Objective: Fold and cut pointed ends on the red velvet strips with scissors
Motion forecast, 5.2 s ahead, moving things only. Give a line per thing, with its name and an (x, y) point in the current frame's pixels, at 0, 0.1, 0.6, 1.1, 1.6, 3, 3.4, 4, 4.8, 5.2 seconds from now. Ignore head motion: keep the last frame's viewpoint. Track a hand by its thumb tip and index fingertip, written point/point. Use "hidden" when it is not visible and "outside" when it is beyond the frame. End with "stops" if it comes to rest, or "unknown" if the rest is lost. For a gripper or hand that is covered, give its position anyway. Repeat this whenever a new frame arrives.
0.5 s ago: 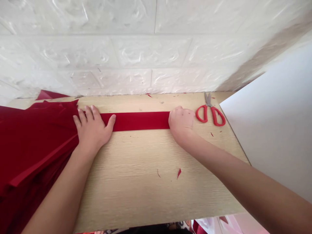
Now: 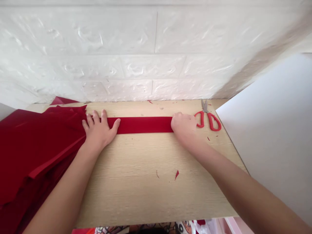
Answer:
red velvet strip: (121, 125) (120, 126) (128, 121) (133, 119) (127, 118) stops
left hand: (117, 119)/(102, 112) (118, 119)/(102, 111) (147, 115)/(145, 103) (181, 112)/(178, 117) (179, 111)/(177, 115) (175, 107)/(173, 114) (175, 108)/(173, 113) (177, 109)/(173, 114) (184, 105)/(184, 111) (183, 106)/(181, 111)
right hand: (172, 117)/(171, 121) (177, 115)/(176, 120) (184, 108)/(183, 116) (188, 109)/(185, 119) (185, 111)/(182, 114) (186, 110)/(187, 108) (185, 109)/(186, 109) (185, 108)/(186, 110) (188, 108)/(189, 111) (186, 110)/(186, 111)

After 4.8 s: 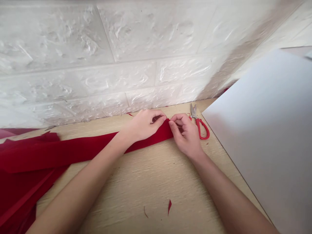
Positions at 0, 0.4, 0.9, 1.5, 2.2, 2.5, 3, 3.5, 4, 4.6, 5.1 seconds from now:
left hand: (164, 117)/(166, 123) (163, 119)/(163, 124) (161, 120)/(163, 126) (160, 121)/(165, 120) (159, 120)/(162, 118) (161, 122)/(162, 117) (161, 121)/(159, 117) (161, 125)/(162, 115) (160, 123)/(161, 117) (160, 123)/(159, 117) (158, 121)/(156, 118)
right hand: (169, 121)/(171, 123) (167, 123)/(167, 124) (165, 125)/(164, 126) (165, 125)/(164, 126) (163, 126)/(162, 127) (163, 126)/(162, 126) (162, 125)/(163, 126) (163, 123)/(167, 123) (162, 124)/(163, 120) (162, 124)/(163, 123) (169, 120)/(165, 127)

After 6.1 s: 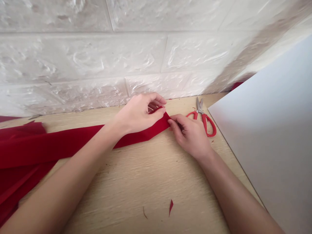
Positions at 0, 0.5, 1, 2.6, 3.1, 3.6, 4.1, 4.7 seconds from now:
red velvet strip: (83, 139) (82, 138) (83, 142) (63, 128) (48, 152) (65, 155) (68, 161) (53, 160)
left hand: (164, 111)/(167, 107) (162, 112)/(166, 117) (168, 118)/(175, 113) unknown
right hand: (170, 120)/(166, 125) (169, 121)/(166, 125) (180, 114)/(172, 114) (187, 108)/(184, 105) (169, 119)/(165, 116) (159, 124)/(157, 119) (159, 128)/(155, 118) (152, 131)/(152, 114)

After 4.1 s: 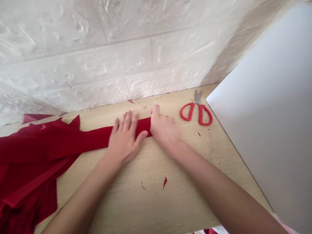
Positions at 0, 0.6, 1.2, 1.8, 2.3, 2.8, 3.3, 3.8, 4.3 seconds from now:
red velvet strip: (85, 142) (76, 142) (79, 142) (69, 145) (93, 136) (91, 136) (94, 134) (96, 134) (99, 134)
left hand: (145, 131)/(134, 114) (126, 131)/(116, 113) (100, 124)/(101, 114) (145, 115)/(149, 105) (150, 113)/(148, 119) (151, 114)/(148, 119) (156, 109)/(157, 114) (156, 109)/(155, 114) (156, 109)/(158, 113)
right hand: (156, 119)/(153, 110) (150, 121)/(150, 107) (150, 121)/(149, 110) (153, 115)/(149, 106) (160, 103)/(160, 101) (158, 111)/(159, 122) (160, 113)/(161, 121) (159, 112)/(162, 121) (163, 115)/(164, 121)

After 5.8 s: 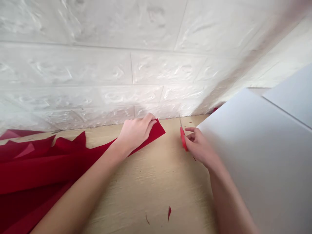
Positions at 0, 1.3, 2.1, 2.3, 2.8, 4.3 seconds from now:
red velvet strip: (88, 161) (79, 158) (79, 158) (79, 158) (82, 158) (84, 158)
red-handled scissors: (183, 135) (154, 150) (152, 149) (153, 149) (154, 149) (155, 146)
left hand: (153, 121)/(151, 121) (144, 105)/(145, 111) (144, 106)/(144, 112) (144, 107)/(144, 113) (146, 109)/(147, 115) (149, 112)/(149, 115)
right hand: (178, 132)/(183, 130) (144, 148)/(145, 141) (144, 149)/(144, 143) (145, 149)/(145, 143) (148, 147)/(145, 142) (148, 144)/(147, 145)

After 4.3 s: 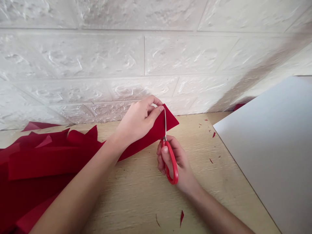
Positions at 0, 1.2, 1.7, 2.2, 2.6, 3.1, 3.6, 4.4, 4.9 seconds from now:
red velvet strip: (94, 154) (96, 155) (95, 155) (96, 156) (94, 156) (96, 157) (97, 157) (93, 161) (107, 157)
red-handled scissors: (167, 146) (168, 144) (168, 144) (169, 143) (169, 144) (170, 143) (184, 134) (201, 129) (202, 132)
left hand: (162, 107)/(161, 110) (165, 111)/(162, 115) (163, 111)/(161, 116) (165, 114)/(163, 117) (163, 114)/(161, 119) (165, 118)/(163, 124) (166, 117)/(165, 120) (161, 151)/(161, 136) (104, 169)/(108, 150)
right hand: (160, 144)/(158, 143) (161, 143)/(160, 141) (160, 144)/(160, 140) (161, 141)/(163, 142) (158, 143)/(162, 140) (161, 140)/(165, 143) (177, 129)/(175, 130) (204, 134)/(203, 130) (206, 135)/(205, 129)

